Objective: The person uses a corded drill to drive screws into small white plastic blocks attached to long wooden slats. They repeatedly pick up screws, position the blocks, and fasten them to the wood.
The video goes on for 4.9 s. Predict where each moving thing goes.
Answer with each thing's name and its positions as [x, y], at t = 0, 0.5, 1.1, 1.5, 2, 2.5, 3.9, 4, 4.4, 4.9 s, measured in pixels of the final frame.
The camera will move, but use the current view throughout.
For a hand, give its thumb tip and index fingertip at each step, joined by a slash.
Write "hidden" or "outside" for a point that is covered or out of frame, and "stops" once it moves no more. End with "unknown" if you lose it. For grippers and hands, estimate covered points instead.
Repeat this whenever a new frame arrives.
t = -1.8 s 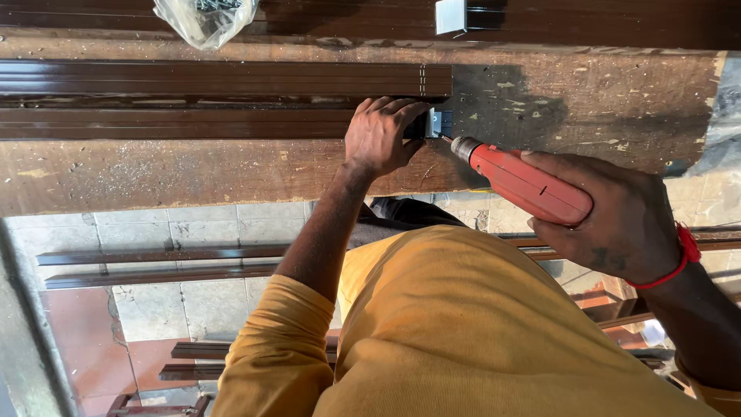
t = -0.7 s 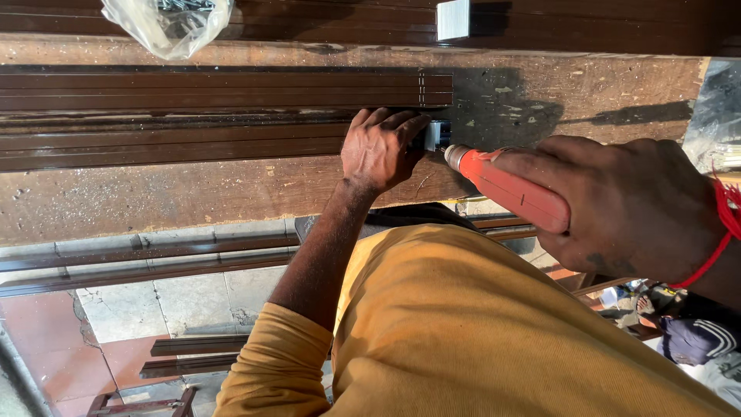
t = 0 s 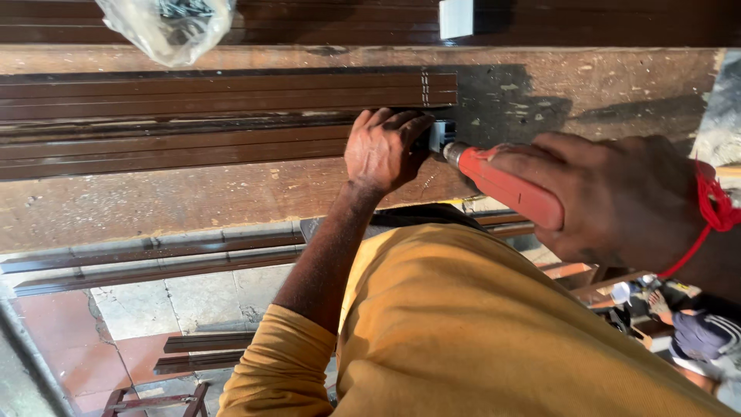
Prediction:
red corded drill: [509, 185] [507, 181] [533, 188] [529, 194] [521, 189] [524, 193] [546, 239] [546, 242] [570, 212] [539, 207]
small metal screw: hidden hidden hidden hidden hidden hidden [396, 164] [396, 172] [462, 133] [456, 155]
left hand: [428, 153]/[427, 117] [420, 144]/[421, 110] outside outside outside outside [381, 157]/[390, 163] [386, 160]/[393, 168] [407, 149]/[395, 94] [395, 145]/[384, 104]
right hand: [544, 233]/[491, 153] [535, 218]/[506, 156] [534, 224]/[534, 167] [532, 229]/[525, 172] [529, 224]/[522, 170] [532, 228]/[518, 175] [547, 285]/[562, 216] [551, 286]/[562, 217] [558, 253]/[586, 187] [538, 242]/[551, 180]

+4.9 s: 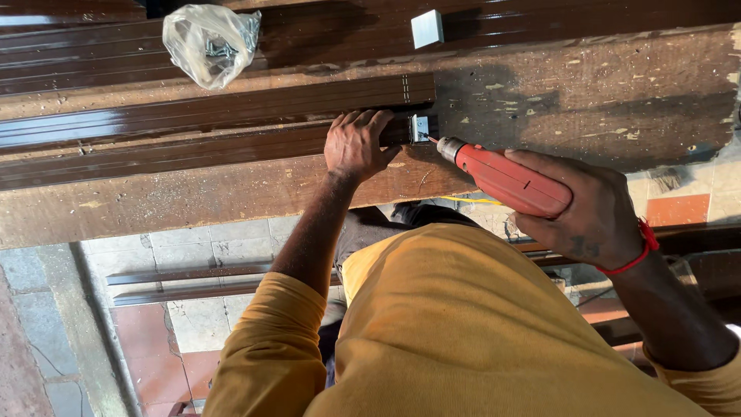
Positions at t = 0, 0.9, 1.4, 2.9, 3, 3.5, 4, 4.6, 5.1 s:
red corded drill: [511, 181] [486, 191] [483, 163] [490, 143] [492, 135] [547, 163] [535, 154] stops
long brown slat: [191, 154] [191, 154] [191, 154] [191, 154] [191, 154] [195, 165] [181, 175] stops
small white angle block: [420, 129] [420, 129] [420, 129] [420, 129] [420, 129] [424, 157] stops
small white angle block: [426, 29] [426, 29] [426, 29] [426, 29] [426, 29] [426, 29] [426, 34] [420, 63] [415, 87]
left hand: [399, 150]/[387, 114] [401, 152]/[389, 118] [404, 153]/[392, 118] [402, 156]/[395, 123] [402, 153]/[393, 120] [404, 176]/[392, 144] [417, 61]/[419, 1] [395, 80]/[407, 53] [413, 97]/[401, 74]
right hand: [517, 217]/[516, 153] [495, 232]/[484, 161] [513, 209]/[473, 134] [517, 176]/[485, 117] [513, 172]/[490, 114] [554, 198]/[546, 142] [538, 186]/[535, 139] [538, 190]/[535, 146] [537, 193]/[534, 148]

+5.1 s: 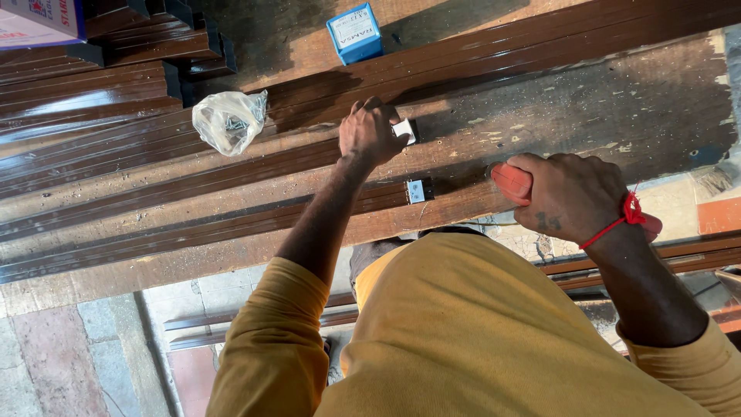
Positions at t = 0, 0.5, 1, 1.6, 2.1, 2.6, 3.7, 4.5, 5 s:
small white angle block: [403, 131] [407, 129] [401, 115] [390, 118] [406, 133] [406, 133] [408, 146] [407, 146] [414, 146]
left hand: [407, 138]/[394, 120] [404, 124]/[392, 118] [403, 138]/[379, 125] [393, 123]/[386, 123] [416, 152]/[400, 117] [409, 150]/[397, 110] [408, 158]/[399, 134] [410, 157]/[403, 132] [418, 161]/[408, 128]
right hand: [523, 215]/[516, 173] [526, 212]/[516, 172] [525, 211]/[517, 164] [527, 211]/[520, 162] [526, 206]/[517, 162] [531, 207]/[521, 159] [525, 206]/[514, 160] [522, 208]/[512, 163] [527, 202]/[518, 155]

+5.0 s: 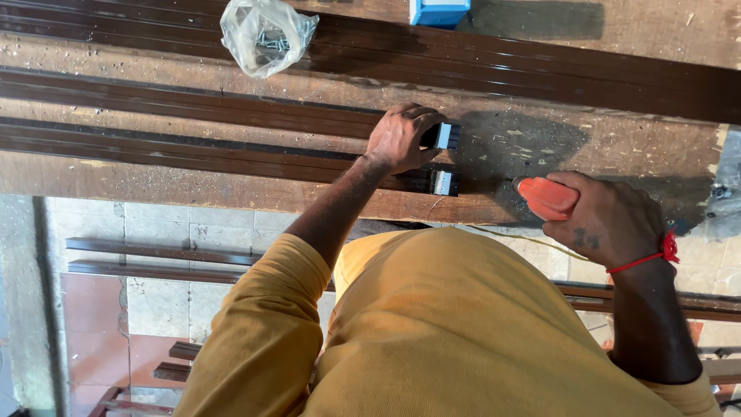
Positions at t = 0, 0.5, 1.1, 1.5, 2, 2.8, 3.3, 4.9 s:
red corded drill: [546, 197] [545, 197] [550, 194] [551, 193] [545, 180] [547, 193] [541, 199] [538, 209]
left hand: [438, 152]/[441, 115] [445, 151]/[445, 109] [284, 26]/[282, 23] [281, 32]/[264, 21] [285, 31]/[285, 37] [264, 15]/[265, 8] [273, 32]/[266, 32] unknown
right hand: [549, 226]/[552, 179] [545, 228]/[551, 177] [548, 227]/[558, 180] [540, 214]/[540, 174] [542, 196]/[540, 171] [542, 221]/[547, 180] [542, 228]/[539, 185] [499, 218]/[495, 200]

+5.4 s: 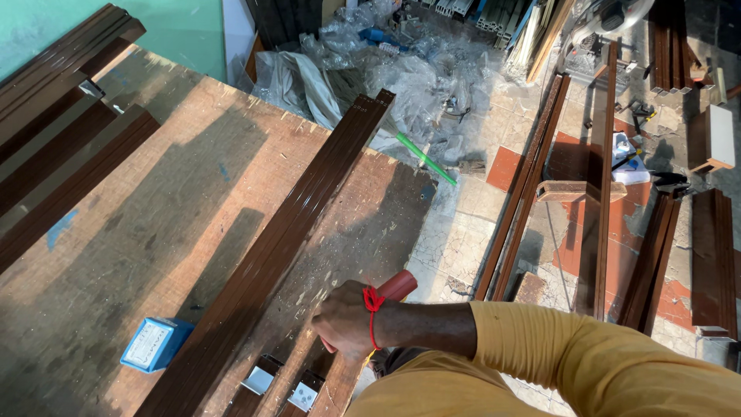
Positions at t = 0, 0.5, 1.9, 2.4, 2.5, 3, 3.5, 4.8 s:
red corded drill: [365, 310] [369, 303] [358, 355] [366, 329] [364, 318] stops
small white angle block: [258, 380] [258, 380] [258, 380] [258, 380] [258, 380] [271, 360] stops
small metal screw: hidden hidden [254, 413] [241, 387] [240, 364] [250, 349] [251, 347] [258, 355]
right hand: [358, 350]/[342, 346] [362, 332]/[349, 329] [396, 372]/[348, 332] [398, 352]/[357, 306] [395, 343]/[358, 297] [388, 336]/[353, 292] [388, 331]/[354, 288] [384, 338]/[353, 294]

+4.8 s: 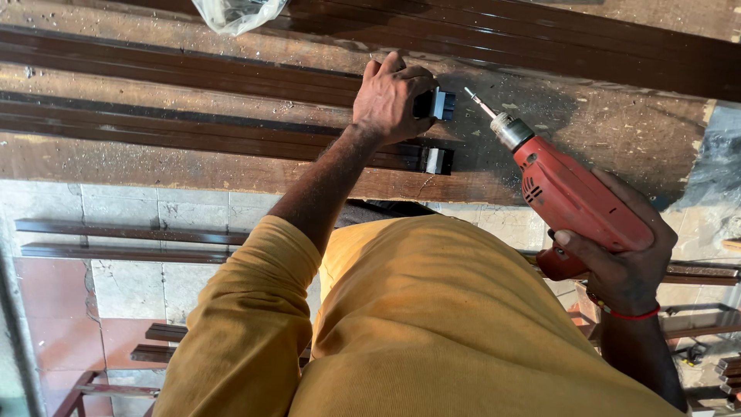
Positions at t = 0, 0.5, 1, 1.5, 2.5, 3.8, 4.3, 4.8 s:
red corded drill: [573, 199] [560, 182] [539, 141] [532, 138] [505, 110] [585, 185] [516, 222] [515, 222]
small metal screw: [470, 93] [454, 107] [447, 102] [446, 101] hidden hidden hidden hidden
left hand: [431, 124]/[420, 85] [429, 123]/[428, 87] [428, 124]/[428, 87] [428, 125]/[428, 86] [432, 133]/[436, 93] [396, 106]/[399, 60] [350, 145]/[353, 139] [364, 142]/[377, 155]
right hand: [561, 236]/[595, 183] [549, 220]/[576, 156] [539, 189]/[547, 113] [535, 185]/[541, 110] [537, 141]/[494, 88] [571, 224]/[604, 161] [516, 262]/[536, 204] [519, 262]/[533, 199]

